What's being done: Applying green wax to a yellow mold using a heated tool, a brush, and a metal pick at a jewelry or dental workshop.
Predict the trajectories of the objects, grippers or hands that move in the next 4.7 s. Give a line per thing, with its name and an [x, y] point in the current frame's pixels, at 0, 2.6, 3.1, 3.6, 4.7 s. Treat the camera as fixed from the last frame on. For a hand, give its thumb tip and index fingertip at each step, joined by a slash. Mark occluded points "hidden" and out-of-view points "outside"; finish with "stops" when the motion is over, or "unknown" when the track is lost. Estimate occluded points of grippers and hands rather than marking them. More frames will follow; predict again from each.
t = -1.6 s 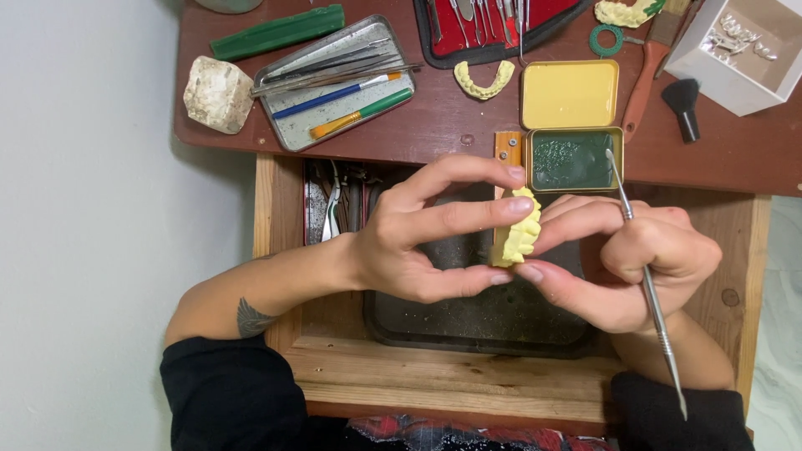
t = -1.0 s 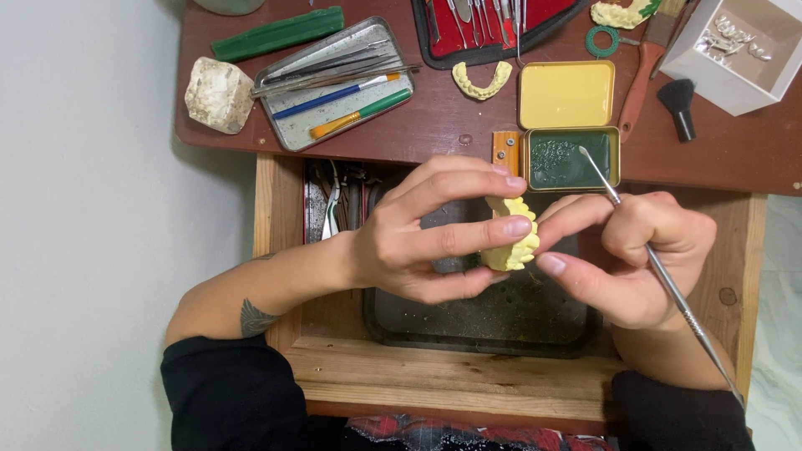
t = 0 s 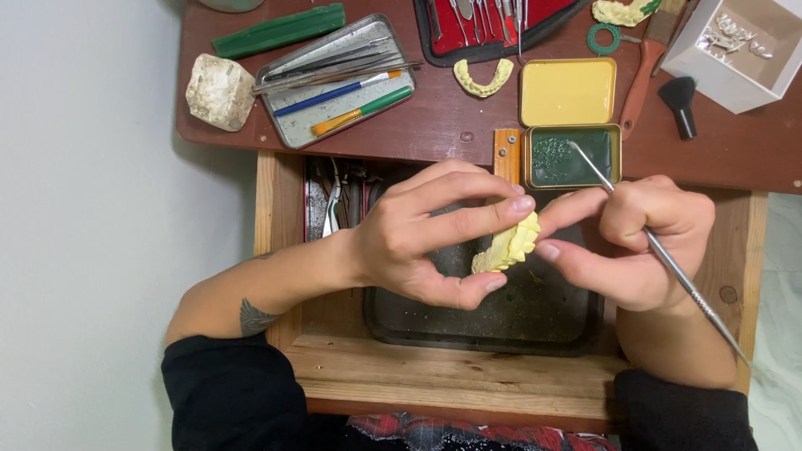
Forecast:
yellow dental mold: [508, 244] [502, 192] [518, 204] [518, 214] [495, 198]
flat brush with red handle: [649, 60] [649, 60] [649, 60] [666, 59] [662, 252]
left hand: [505, 270]/[522, 208] [499, 201]/[513, 166] [506, 220]/[535, 175] [512, 247]/[527, 186] [495, 229]/[502, 165]

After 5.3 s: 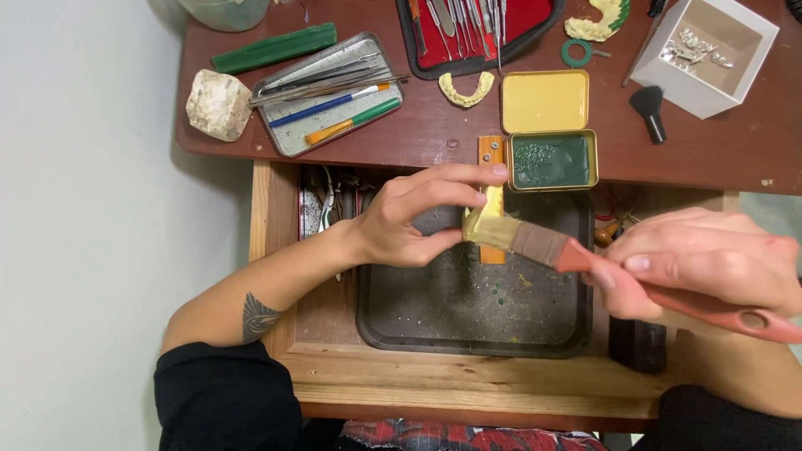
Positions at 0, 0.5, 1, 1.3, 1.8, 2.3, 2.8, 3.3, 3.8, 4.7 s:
yellow dental mold: [485, 210] [486, 220] [470, 207] [464, 207] [472, 199] [471, 192] [460, 173] [472, 188] [475, 194] [467, 193]
flat brush with red handle: [595, 263] [608, 254] [624, 218] [581, 248] [599, 276] [590, 265] [581, 270] [590, 236] [575, 263] [682, 180]
left hand: [473, 227]/[481, 199] [472, 228]/[476, 220] [465, 253]/[466, 186] [452, 225]/[472, 176] [457, 226]/[474, 178] [459, 220]/[475, 170] [449, 202]/[465, 152] [450, 200]/[481, 170] [460, 212]/[482, 175] [450, 199]/[474, 176]
right hand: [612, 263]/[647, 251] [646, 229]/[680, 245] [653, 222]/[664, 235] [598, 277]/[633, 273] [600, 278]/[632, 287] [583, 273]/[612, 286] [575, 279]/[609, 290] [582, 262]/[621, 276] [566, 278]/[602, 290] [708, 221]/[713, 229]

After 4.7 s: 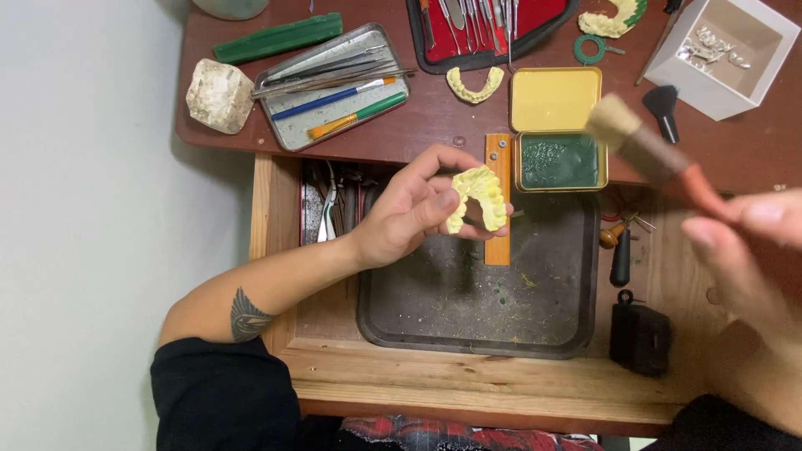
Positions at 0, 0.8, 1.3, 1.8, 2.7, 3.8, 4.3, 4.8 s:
yellow dental mold: [476, 195] [497, 228] [497, 236] [497, 240] [500, 280] stops
flat brush with red handle: [695, 185] [676, 13] [673, 26] [725, 58] [642, 121] [649, 116] stops
left hand: [459, 201]/[484, 178] [484, 262]/[502, 201] [487, 271]/[507, 209] [491, 277]/[507, 218] [486, 300]/[513, 276] [488, 294]/[512, 271] stops
right hand: [721, 229]/[726, 237] [603, 77]/[657, 29] [618, 82]/[661, 41] [709, 124]/[706, 88] [633, 158]/[649, 124] [677, 59]/[698, 14] [666, 52]/outside [657, 60]/outside

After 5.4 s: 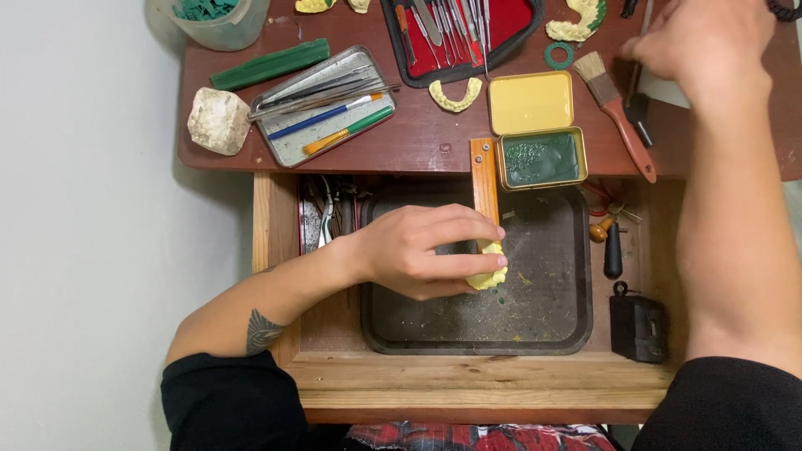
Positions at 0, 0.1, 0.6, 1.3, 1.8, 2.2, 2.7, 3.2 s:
yellow dental mold: [489, 268] [489, 269] [488, 272] [489, 269] [489, 259] [489, 251] [473, 221] [476, 239]
thin metal file: [642, 44] [645, 28] [633, 26] [334, 86] [330, 111] stops
left hand: [480, 282]/[499, 262] [479, 282]/[498, 263] [477, 285]/[497, 266] [483, 281]/[498, 266] [479, 266]/[498, 254] [478, 268]/[498, 245] [464, 234]/[477, 212] [473, 266]/[484, 205]
right hand: [627, 48]/[671, 22] [625, 67]/outside [620, 61]/[688, 11] [371, 88]/[382, 89] [399, 293]/[414, 263] [521, 194]/[569, 181] [672, 111]/[677, 92] [573, 254]/[563, 244]

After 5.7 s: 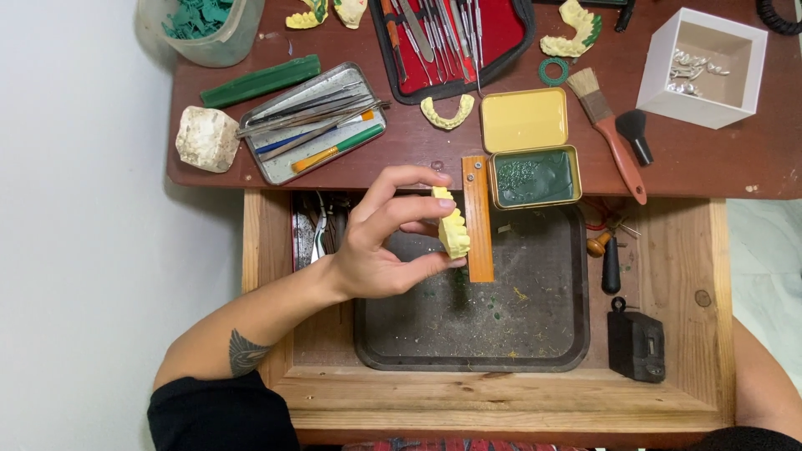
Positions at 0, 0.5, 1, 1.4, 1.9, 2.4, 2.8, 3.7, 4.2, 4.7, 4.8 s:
yellow dental mold: [451, 225] [451, 230] [452, 220] [467, 214] [469, 210] [470, 212] [469, 213] [469, 211] [468, 210] stops
blue and green soldering iron: hidden hidden [763, 230] [642, 161] [634, 165] stops
left hand: [460, 255]/[451, 204] [458, 270]/[445, 203] [457, 258]/[456, 192] [467, 245]/[472, 185] [468, 242]/[471, 181] [469, 245]/[472, 186] [470, 246]/[473, 187] [470, 243]/[473, 185] [469, 242]/[472, 187] [468, 240]/[467, 179] [467, 238]/[463, 175]

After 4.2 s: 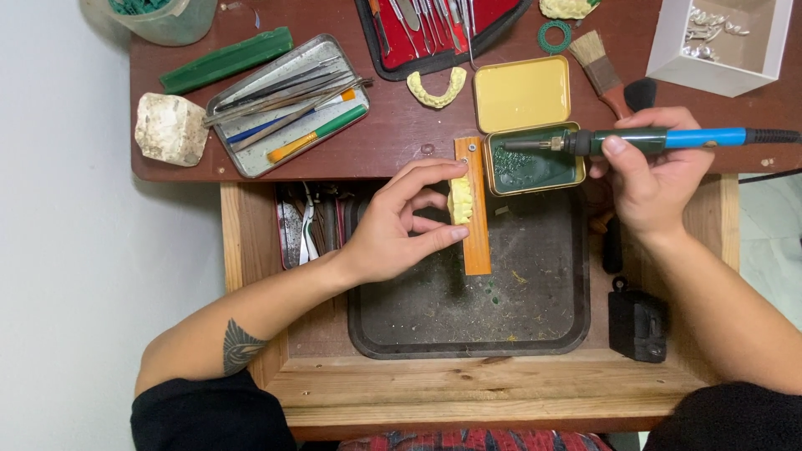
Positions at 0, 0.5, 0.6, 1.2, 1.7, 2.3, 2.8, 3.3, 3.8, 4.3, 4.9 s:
blue and green soldering iron: [639, 140] [640, 140] [641, 142] [647, 178] [660, 154] [640, 146] stops
left hand: [462, 233]/[464, 172] [460, 230]/[458, 164] [459, 229]/[454, 159] [464, 236]/[461, 170] [464, 237]/[457, 174] stops
right hand: [609, 134]/[626, 128] [610, 133]/[628, 129] [610, 134]/[629, 130] [627, 184]/[629, 162] [636, 156]/[644, 140] [615, 138]/[628, 133] stops

